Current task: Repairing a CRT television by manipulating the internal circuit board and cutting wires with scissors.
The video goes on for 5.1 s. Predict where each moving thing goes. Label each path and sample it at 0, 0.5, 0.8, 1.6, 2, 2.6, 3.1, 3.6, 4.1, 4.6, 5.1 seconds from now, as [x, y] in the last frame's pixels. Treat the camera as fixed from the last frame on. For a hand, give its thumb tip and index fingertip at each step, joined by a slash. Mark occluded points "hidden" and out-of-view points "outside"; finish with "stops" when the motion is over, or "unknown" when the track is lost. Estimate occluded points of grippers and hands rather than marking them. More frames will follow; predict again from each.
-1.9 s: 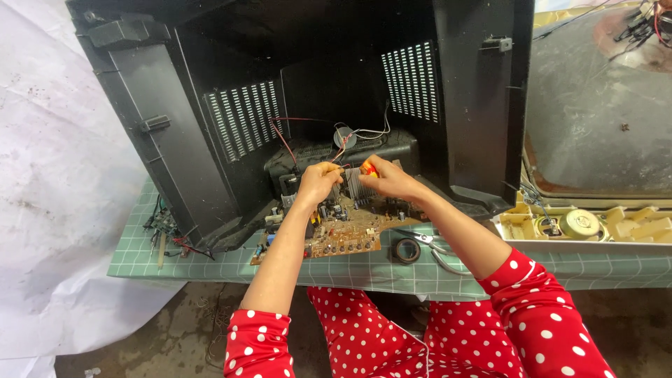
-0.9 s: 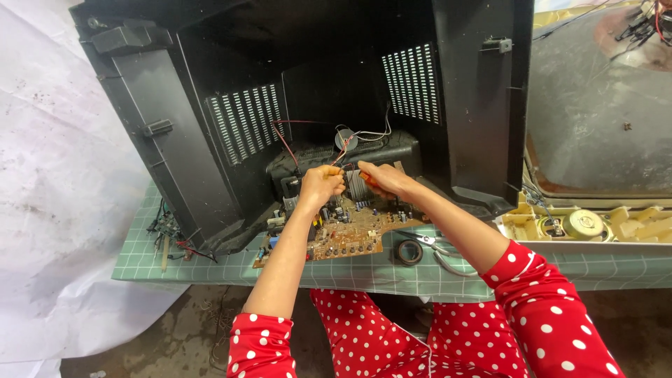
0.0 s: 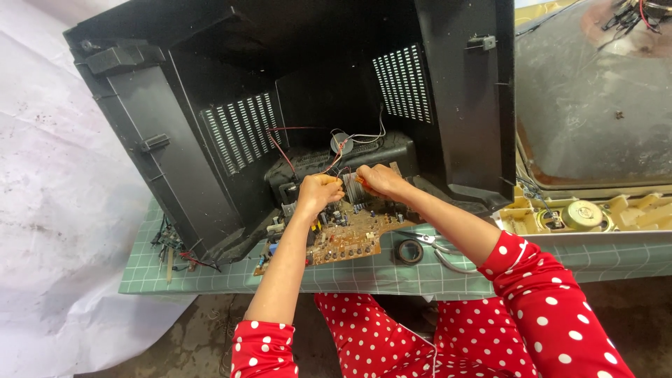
left hand: [339, 184]/[337, 179] [339, 184]/[338, 180] [335, 183]/[332, 180] [328, 168]/[332, 167] [332, 168]/[333, 169] [334, 178]/[337, 175] [336, 179]/[339, 176] [335, 178]/[337, 175] [332, 176]/[331, 173] [325, 173]/[326, 175] [330, 147]/[318, 136]
right hand: [359, 176]/[369, 192] [357, 165]/[372, 192] [365, 158]/[376, 188] [364, 157]/[373, 187] [362, 158]/[371, 188] [354, 163]/[366, 184] [358, 166]/[363, 186] [361, 168]/[367, 188] [366, 159]/[371, 191] [385, 188]/[397, 202] [385, 190]/[395, 206]

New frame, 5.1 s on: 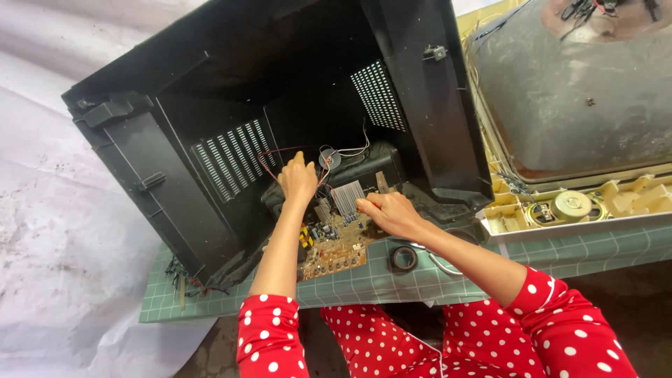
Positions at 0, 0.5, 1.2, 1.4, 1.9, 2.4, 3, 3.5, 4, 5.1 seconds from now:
orange lighter: hidden hidden hidden hidden hidden [338, 180] [362, 185] [488, 246] [527, 299] hidden
left hand: [311, 165]/[299, 155] [328, 171]/[328, 169] [318, 182]/[317, 179] [319, 181]/[318, 178] [318, 183]/[316, 179] [317, 183]/[316, 179] [318, 185]/[317, 181] [310, 209]/[306, 191] [397, 322]/[399, 314] [350, 333]/[367, 315]
right hand: [358, 202]/[373, 216] [354, 205]/[373, 217] [328, 169]/[342, 191] [329, 172]/[341, 194] [331, 174]/[340, 191] [334, 178]/[342, 194] [360, 169]/[359, 194] [502, 234]/[475, 242] [523, 303]/[518, 297] unknown

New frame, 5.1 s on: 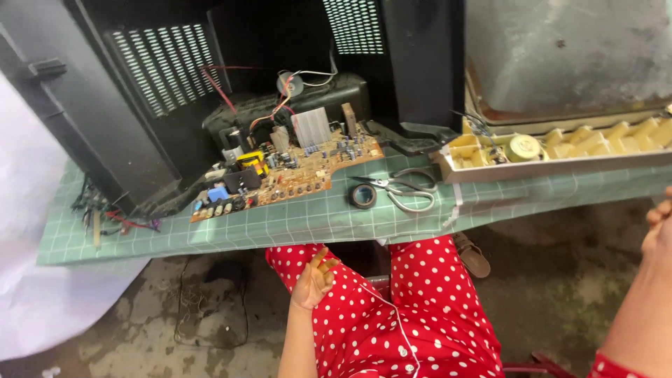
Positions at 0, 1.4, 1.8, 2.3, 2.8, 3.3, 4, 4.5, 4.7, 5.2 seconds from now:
orange lighter: hidden [153, 256] [130, 232] [140, 224] [140, 218] stops
left hand: [309, 264]/[326, 248] [168, 270]/[168, 269] [138, 240]/[135, 244] [145, 233]/[138, 234] [138, 236]/[126, 231] [183, 262]/[172, 257] [280, 264]/[278, 256] [288, 271]/[288, 262] [293, 273]/[293, 263] [300, 274]/[301, 263]

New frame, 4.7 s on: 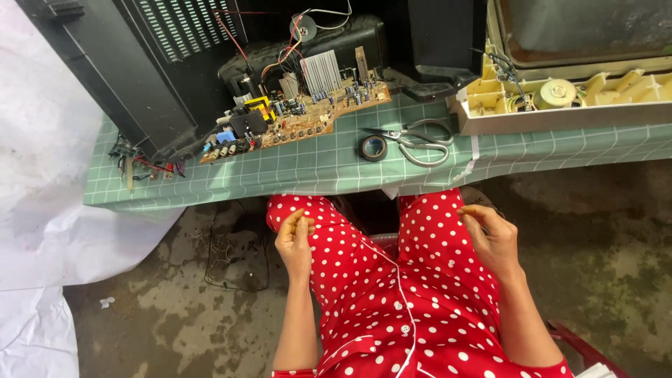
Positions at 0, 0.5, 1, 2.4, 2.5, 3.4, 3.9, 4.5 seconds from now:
left hand: [303, 220]/[303, 211] [310, 222]/[311, 212] [316, 222]/[318, 213] [326, 224]/[327, 213] [325, 223]/[327, 212] [294, 224]/[313, 211] [289, 225]/[315, 205] [320, 199]/[334, 185]
right hand: [467, 216]/[464, 209] [473, 218]/[470, 211] [483, 216]/[480, 209] [481, 218]/[479, 209] [479, 219]/[478, 209] [451, 223]/[446, 216] [434, 180]/[431, 170] [415, 140]/[416, 128]

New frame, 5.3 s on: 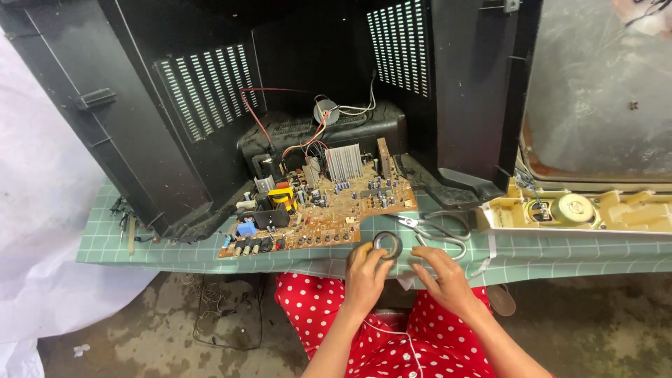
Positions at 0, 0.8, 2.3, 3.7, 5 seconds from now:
black electrical tape roll: [386, 245] [419, 241] [437, 196] stops
left hand: [390, 263]/[385, 252] [402, 270]/[398, 248] [422, 296]/[421, 279] [443, 342]/[442, 328] [424, 330]/[423, 317]
right hand: [414, 269]/[414, 252] [429, 246]/[431, 227] [451, 245]/[452, 232] [449, 249]/[452, 236] [447, 249]/[449, 237]

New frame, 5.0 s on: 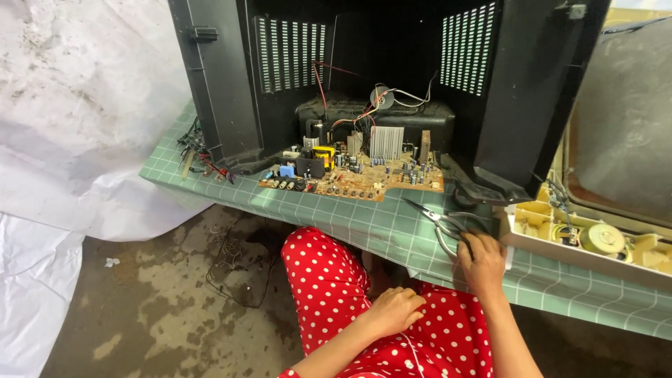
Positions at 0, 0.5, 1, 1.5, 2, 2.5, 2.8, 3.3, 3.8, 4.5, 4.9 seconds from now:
left hand: [419, 314]/[421, 303] [409, 299]/[411, 288] [404, 274]/[407, 266] [346, 203]/[344, 194] [343, 202]/[344, 196] [347, 202]/[347, 195] [343, 200]/[342, 193] [283, 132]/[287, 129] [309, 136]/[311, 138] [311, 138]/[312, 139] [315, 139]/[319, 139]
right hand: [462, 244]/[466, 233] [462, 241]/[466, 230] [463, 242]/[468, 233] [464, 242]/[467, 232] [463, 244]/[467, 237] [467, 244]/[471, 233] [468, 245]/[471, 234] [470, 253]/[472, 241] stops

